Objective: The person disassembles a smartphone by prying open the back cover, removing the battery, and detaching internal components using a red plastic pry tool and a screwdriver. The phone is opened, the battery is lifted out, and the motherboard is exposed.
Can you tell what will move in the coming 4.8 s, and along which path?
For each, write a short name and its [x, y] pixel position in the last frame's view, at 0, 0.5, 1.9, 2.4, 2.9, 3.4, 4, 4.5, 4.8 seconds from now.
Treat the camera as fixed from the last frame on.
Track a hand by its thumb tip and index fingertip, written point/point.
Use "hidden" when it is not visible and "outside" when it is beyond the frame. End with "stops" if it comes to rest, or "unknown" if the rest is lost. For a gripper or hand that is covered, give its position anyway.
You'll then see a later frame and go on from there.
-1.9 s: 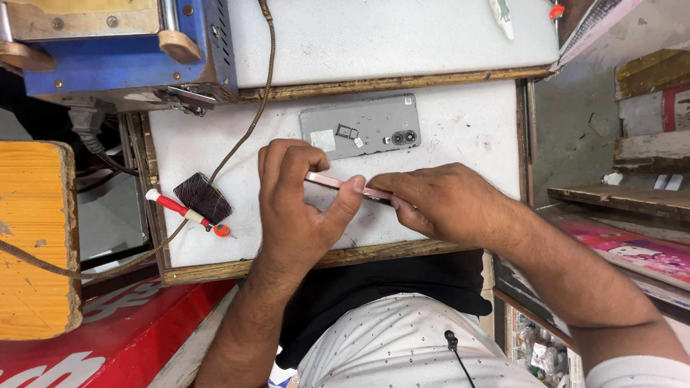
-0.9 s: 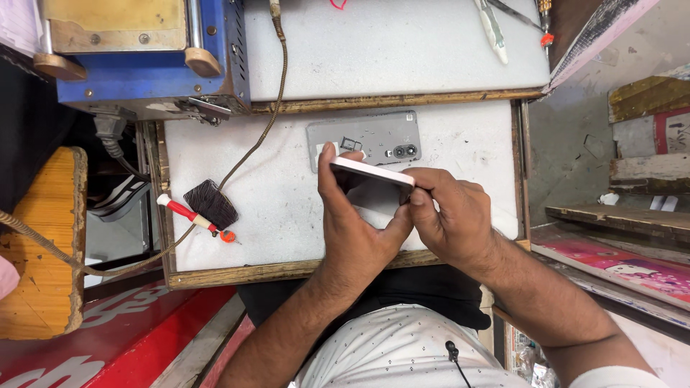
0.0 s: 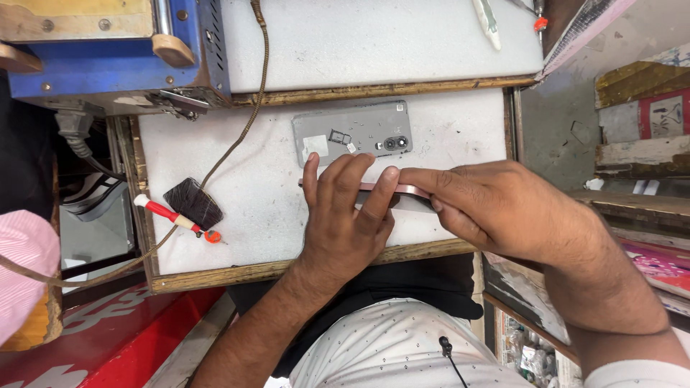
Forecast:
smartphone body with black screen: [377, 195] [380, 190] [374, 191] [406, 181] [397, 179] [389, 181] [393, 183] [392, 184] [400, 195]
pink phone midframe: [372, 186] [374, 183] [375, 203] [406, 190] [402, 187] [394, 187] [397, 189] [395, 190] [392, 188]
left hand: [385, 201]/[390, 172] [392, 189]/[415, 176] [370, 206]/[370, 195] [390, 207]/[387, 189] [381, 222]/[380, 190] [373, 219]/[374, 191] [371, 224]/[372, 196] [371, 231]/[371, 200] [359, 228]/[363, 196]
right hand: [440, 203]/[408, 170] [446, 189]/[424, 170] [413, 202]/[415, 197] [466, 173]/[456, 115] [422, 183]/[440, 144] [416, 180]/[423, 149] [430, 174]/[431, 139] [433, 170]/[433, 135] [441, 171]/[431, 135]

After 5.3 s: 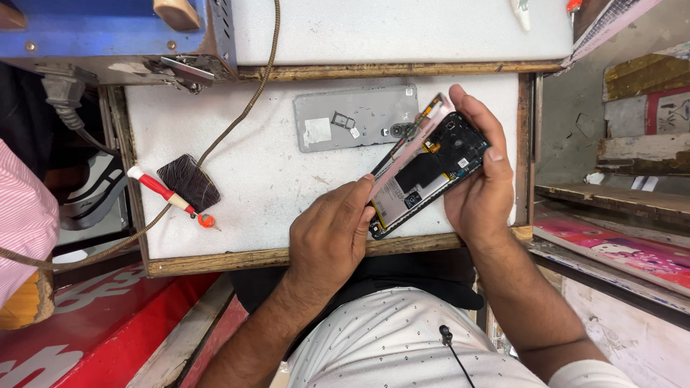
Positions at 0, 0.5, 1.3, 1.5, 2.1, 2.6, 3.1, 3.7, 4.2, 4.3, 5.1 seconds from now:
smartphone body with black screen: [423, 176] [422, 176] [403, 178] stops
pink phone midframe: [399, 157] [397, 144] [411, 145] [410, 142] [399, 142] [399, 144] [396, 132] [389, 124] [397, 136] [399, 134] [349, 121]
black motherboard cover: [454, 144] [457, 149] [440, 154] [440, 154] [440, 154] [465, 158] [482, 70] [379, 112] stops
left hand: [375, 207]/[368, 176] [358, 192]/[364, 153] [362, 183]/[374, 146] [366, 181]/[374, 148] [349, 178]/[353, 139] [346, 173]/[345, 135] [345, 165]/[343, 137] [333, 156]/[327, 127] [341, 172]/[334, 150] [344, 173]/[337, 150] [299, 155]/[278, 122]
right hand: [495, 143]/[465, 101] [495, 155]/[474, 103] [454, 183]/[466, 145] [410, 201]/[432, 170] [441, 174]/[452, 167] [484, 158]/[487, 155] [509, 86]/[521, 79] [462, 102]/[467, 95] [425, 166]/[428, 150] [425, 163]/[428, 148] [467, 146]/[469, 127]

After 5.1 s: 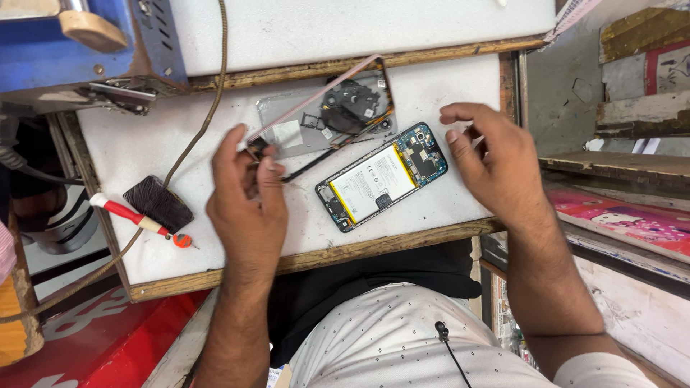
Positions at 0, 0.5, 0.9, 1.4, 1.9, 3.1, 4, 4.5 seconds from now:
smartphone body with black screen: [382, 177] [385, 172] [390, 182] [319, 135] [340, 151] [346, 159] [342, 155] [340, 156]
left hand: [270, 161]/[243, 130] [378, 221]/[377, 177] [378, 228]/[363, 176] [272, 163]/[343, 133] [293, 155]/[362, 152] [347, 185]/[343, 139] [349, 184]/[335, 135] [345, 182]/[333, 137]
right hand: [446, 133]/[446, 113] [454, 147]/[448, 122] [494, 128]/[481, 113] [400, 113]/[375, 94] [380, 151]/[376, 152] [392, 166]/[385, 160] [391, 160]/[386, 158] [389, 160]/[385, 159]

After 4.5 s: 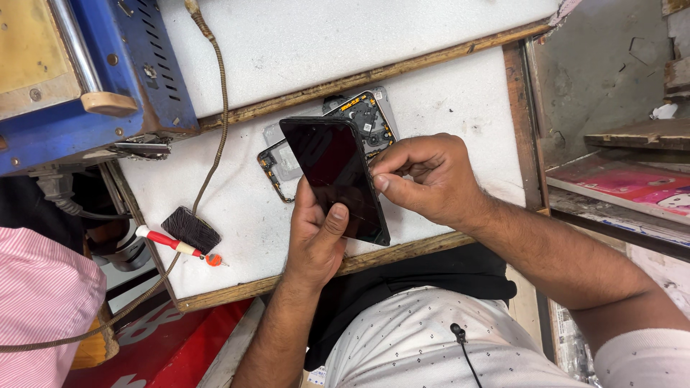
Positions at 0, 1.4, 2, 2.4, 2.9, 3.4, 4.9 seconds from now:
smartphone body with black screen: [336, 180] [324, 207] [327, 204] [336, 198] [357, 196] [358, 188] [374, 212]
left hand: [340, 206]/[333, 161] [306, 208]/[361, 184] [284, 224]/[357, 183] [359, 249]/[342, 159] [395, 245]/[331, 158] [408, 232]/[327, 159] [365, 270]/[365, 189]
right hand: [381, 182]/[380, 180] [375, 201]/[367, 194] [342, 241]/[332, 191] [360, 229]/[342, 189] [388, 213]/[377, 188] [393, 206]/[386, 185] [405, 217]/[398, 206]

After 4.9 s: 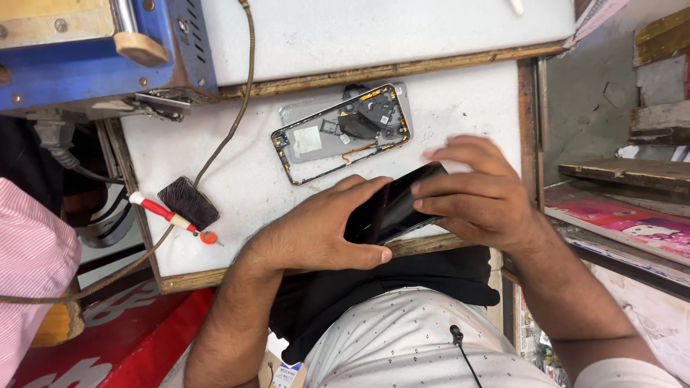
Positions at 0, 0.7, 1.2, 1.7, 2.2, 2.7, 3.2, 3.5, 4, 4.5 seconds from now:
smartphone body with black screen: [396, 205] [391, 198] [390, 194] [385, 197] [380, 194] [374, 196] stops
white toothbrush: hidden outside outside [436, 104] [359, 224] [372, 223] [356, 233] [352, 237] [361, 227] [351, 234]
left hand: [382, 261]/[385, 183] [465, 48]/outside outside outside [340, 263]/[350, 223] [342, 267]/[361, 222] [340, 264]/[357, 222] [339, 266]/[353, 225] [344, 266]/[360, 217] [335, 274]/[347, 226]
right hand: [426, 212]/[424, 200] [424, 200]/[421, 186] [421, 193]/[417, 181] [425, 190]/[413, 181] [425, 186]/[413, 176] [419, 189]/[408, 177] [425, 190]/[411, 178] [424, 192]/[412, 182] stops

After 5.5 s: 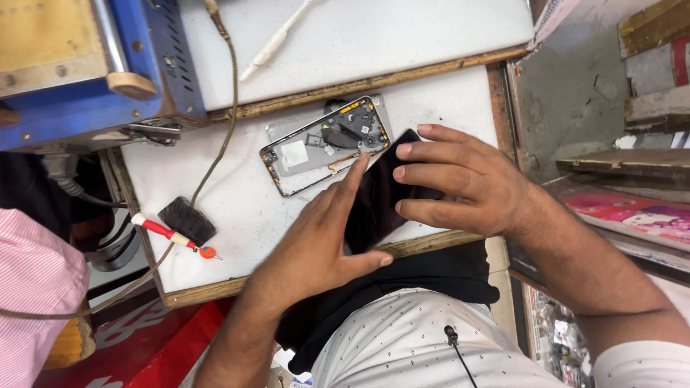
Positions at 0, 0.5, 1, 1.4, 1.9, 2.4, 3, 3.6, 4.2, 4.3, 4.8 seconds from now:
smartphone body with black screen: [385, 194] [376, 175] [387, 186] [396, 182] [394, 180] [396, 178] [406, 171] stops
left hand: [392, 261]/[362, 149] [379, 238]/[374, 158] [433, 243]/[373, 157] [443, 236]/[372, 153] [440, 229]/[372, 156] [442, 227]/[371, 155] [449, 225]/[367, 151] [438, 224]/[369, 150] stops
right hand: [407, 207]/[402, 205] [398, 212]/[390, 171] [417, 199]/[407, 177] [427, 200]/[421, 176] [427, 195]/[421, 174] [430, 192]/[424, 171] [443, 185]/[432, 164] [434, 186]/[429, 165] stops

